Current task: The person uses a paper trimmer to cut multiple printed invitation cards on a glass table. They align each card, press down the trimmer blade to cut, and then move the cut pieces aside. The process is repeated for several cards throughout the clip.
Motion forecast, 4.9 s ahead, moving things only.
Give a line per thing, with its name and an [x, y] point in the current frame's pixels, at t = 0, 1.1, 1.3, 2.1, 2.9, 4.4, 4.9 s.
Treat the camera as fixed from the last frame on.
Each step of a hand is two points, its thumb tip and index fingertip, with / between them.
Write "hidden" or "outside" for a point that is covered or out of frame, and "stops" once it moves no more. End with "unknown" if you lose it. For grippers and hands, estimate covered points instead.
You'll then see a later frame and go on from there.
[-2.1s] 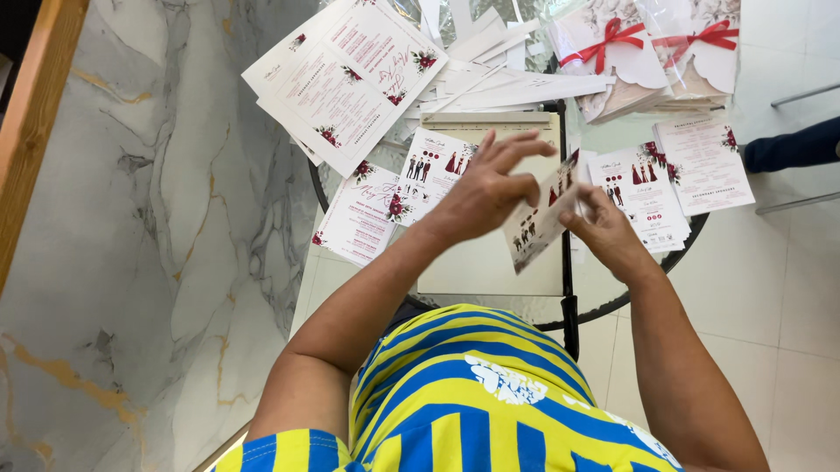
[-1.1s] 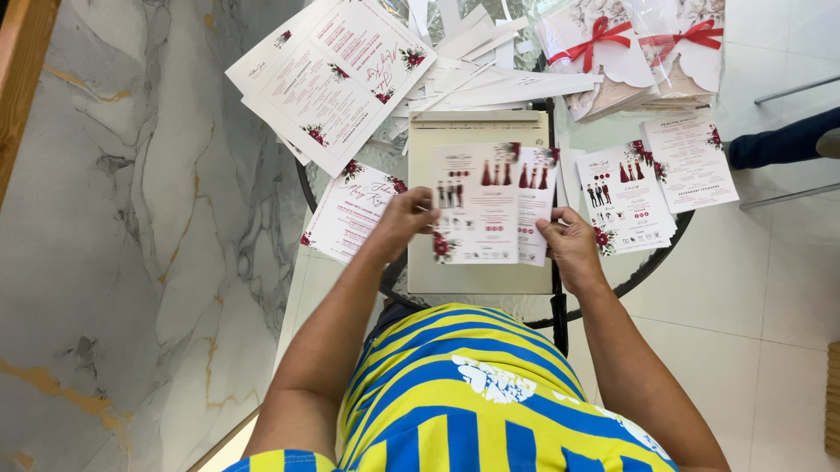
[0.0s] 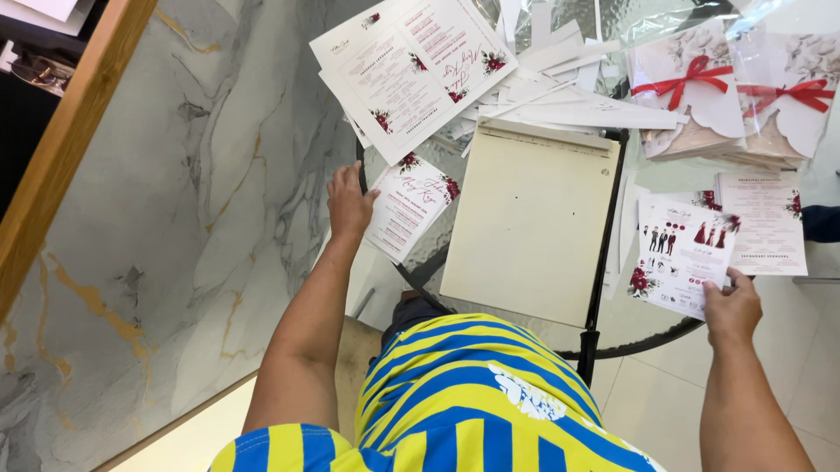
large floral printed invitation sheet: [413, 72] [420, 58] [421, 57] [513, 188] [526, 212] [546, 210] [546, 209]
paper trimmer blade arm with black handle: [601, 269] [601, 269] [601, 269] [601, 269] [656, 286] [652, 290] [649, 289]
left hand: [377, 191]/[358, 163] [431, 137]/[421, 121] [430, 124]/[420, 129] [507, 236]/[536, 205] [541, 246]/[560, 203] [565, 244]/[582, 202] [566, 255]/[579, 207]
right hand: [706, 285]/[727, 269] [717, 321]/[732, 308] [717, 327]/[726, 315] [602, 356]/[596, 358] [670, 349]/[637, 358] [654, 353]/[628, 360] [647, 354]/[623, 360]

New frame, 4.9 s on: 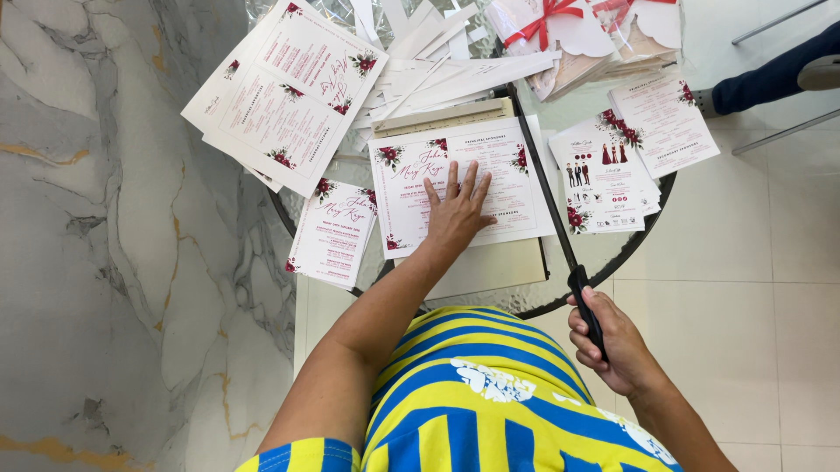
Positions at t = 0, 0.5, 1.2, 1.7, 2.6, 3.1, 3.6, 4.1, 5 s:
large floral printed invitation sheet: [461, 186] [461, 188] [459, 188] [460, 189] [459, 189] [454, 190] [447, 213] [469, 216] [485, 225]
paper trimmer blade arm with black handle: [562, 231] [561, 231] [558, 233] [554, 235] [543, 230] [540, 229] [557, 236] [576, 228] [581, 219]
left hand: [496, 221]/[489, 173] [499, 226]/[485, 181] [498, 229]/[484, 181] [497, 229]/[484, 181] [495, 230]/[484, 182] [496, 229]/[486, 184] [467, 222]/[475, 190] [499, 215]/[496, 176] [493, 229]/[490, 176]
right hand: [587, 289]/[571, 302] [588, 287]/[570, 300] [580, 289]/[564, 304] [575, 292]/[560, 305] [561, 296]/[549, 307] [554, 294]/[545, 305] [583, 289]/[563, 306] [611, 270]/[587, 289] [617, 259]/[590, 279]

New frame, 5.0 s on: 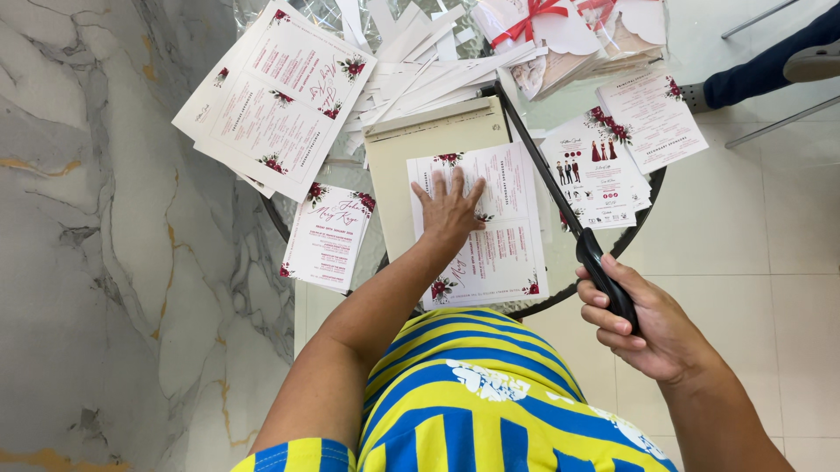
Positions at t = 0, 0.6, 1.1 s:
large floral printed invitation sheet: [478, 226] [434, 220] [425, 229]
left hand: [486, 229]/[481, 176] [480, 216]/[483, 169] [485, 234]/[507, 188]
right hand: [605, 255]/[580, 275] [605, 264]/[579, 284] [559, 217]/[559, 220]

